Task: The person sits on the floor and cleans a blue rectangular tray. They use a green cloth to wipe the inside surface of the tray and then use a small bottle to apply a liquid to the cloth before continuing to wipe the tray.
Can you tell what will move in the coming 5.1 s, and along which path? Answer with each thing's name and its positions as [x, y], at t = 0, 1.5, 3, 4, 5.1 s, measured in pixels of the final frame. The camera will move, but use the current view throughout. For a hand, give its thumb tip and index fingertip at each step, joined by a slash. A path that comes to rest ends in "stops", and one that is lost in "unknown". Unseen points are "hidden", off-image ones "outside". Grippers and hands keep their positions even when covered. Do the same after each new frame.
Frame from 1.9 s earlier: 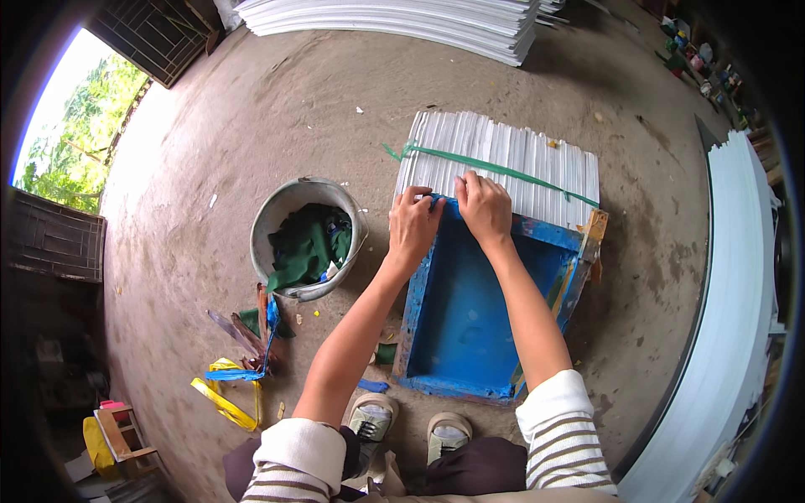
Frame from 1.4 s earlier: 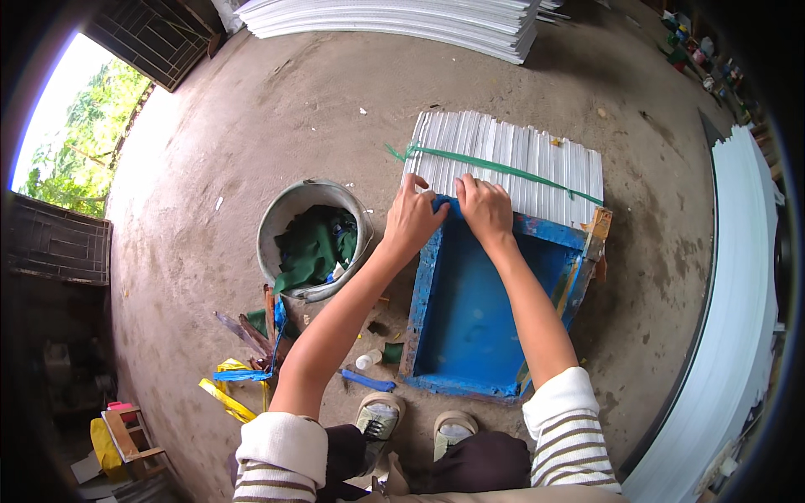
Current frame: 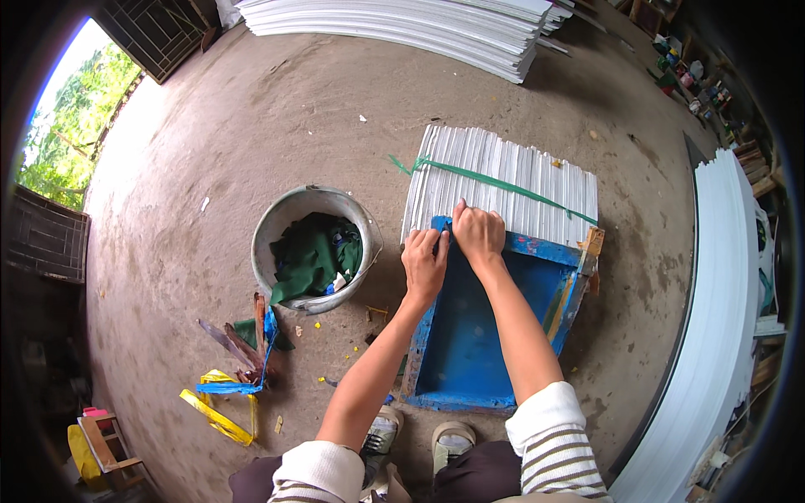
blue rectangular tray (screen frame): [494, 318] [462, 363] [494, 326] stops
left hand: [447, 234]/[439, 243] [293, 339]/[296, 327] [502, 303]/[518, 285] [573, 275]/[574, 268] [571, 255]/[558, 248]
right hand: [460, 202]/[467, 227] [447, 322]/[451, 313] [556, 338]/[578, 333] [546, 338]/[569, 332] [576, 297]/[576, 293]

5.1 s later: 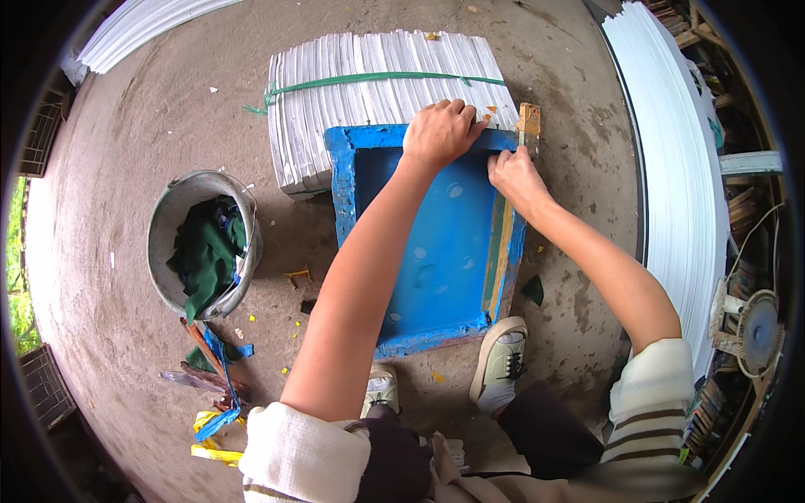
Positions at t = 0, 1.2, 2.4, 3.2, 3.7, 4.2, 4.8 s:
left hand: [484, 124]/[465, 123] [486, 126]/[462, 122] [483, 128]/[460, 123] [480, 126]/[457, 126] [476, 123]/[453, 124] stops
right hand: [510, 171]/[508, 167] [514, 170]/[518, 172] [511, 172]/[518, 178] [504, 170]/[505, 172] [501, 173]/[498, 177] [516, 243]/[519, 261] [525, 217]/[537, 205]

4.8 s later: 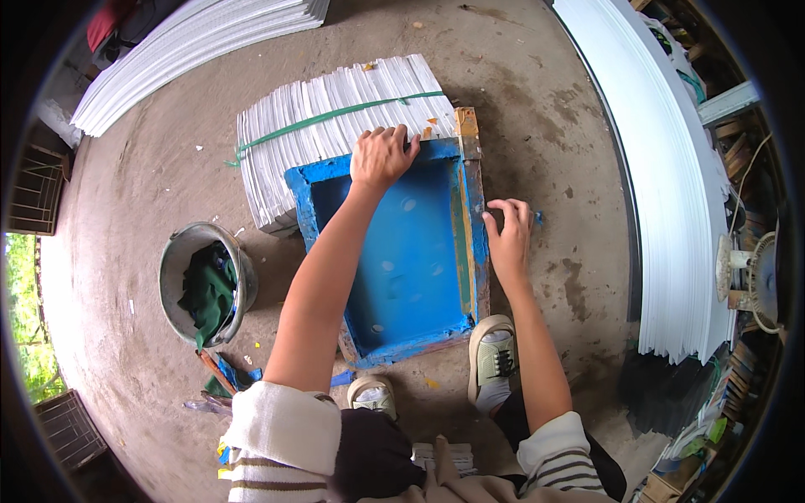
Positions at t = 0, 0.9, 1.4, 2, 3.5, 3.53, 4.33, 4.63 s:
left hand: [414, 139]/[399, 141] [423, 199]/[419, 163] [430, 196]/[426, 172] [422, 161]/[424, 163] [444, 162]/[440, 168] [444, 162]/[441, 167] [442, 205]/[437, 180] [446, 213]/[444, 177]
right hand: [485, 216]/[494, 202] [461, 208]/[476, 180] stops

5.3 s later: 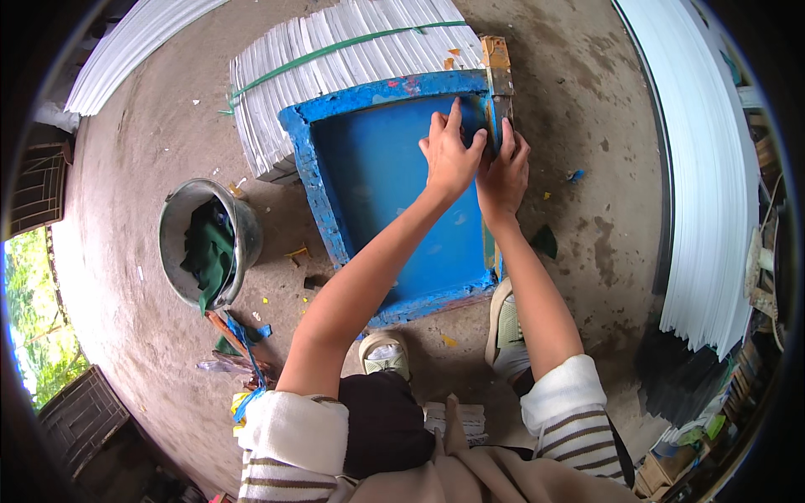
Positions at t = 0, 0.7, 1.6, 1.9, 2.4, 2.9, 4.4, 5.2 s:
blue rectangular tray (screen frame): [402, 197] [400, 193] [400, 191] [400, 189] [399, 190] [401, 192] [419, 275] [426, 290]
left hand: [479, 135]/[457, 105] [442, 157]/[452, 122] [446, 158]/[454, 123] [446, 157]/[454, 122] [461, 141]/[467, 108] [477, 130]/[463, 109] [552, 184]/[523, 188] [483, 209]/[474, 181]
right hand: [485, 148]/[505, 121] [472, 107]/[479, 105] [476, 105]/[484, 100] [472, 103]/[482, 100] [480, 97]/[489, 100] [493, 117]/[504, 107] [595, 149]/[611, 118] [576, 115]/[607, 67]

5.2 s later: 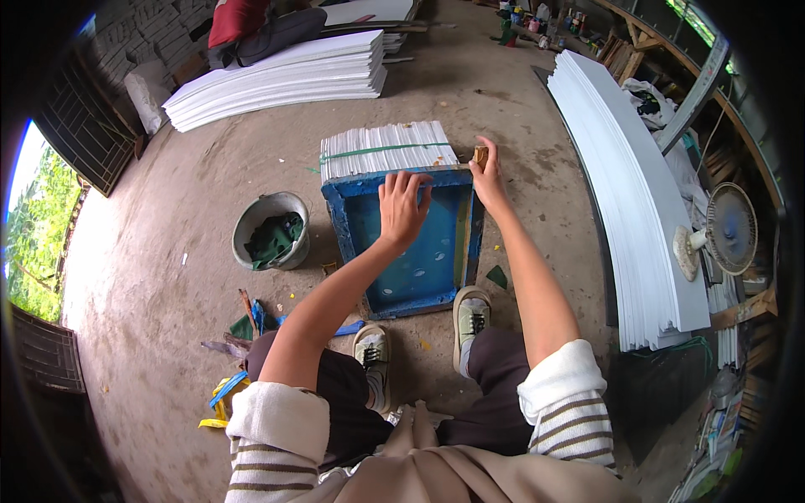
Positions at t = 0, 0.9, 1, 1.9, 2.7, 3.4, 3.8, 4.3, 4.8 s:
left hand: [429, 189]/[426, 179] [420, 178]/[406, 170] [421, 178]/[407, 170] [422, 183]/[407, 174] [419, 179]/[404, 172] stops
right hand: [470, 160]/[478, 138] [454, 190]/[453, 188] [456, 190]/[456, 188] [456, 184]/[452, 182] [457, 186]/[453, 185] [453, 191]/[451, 192] stops

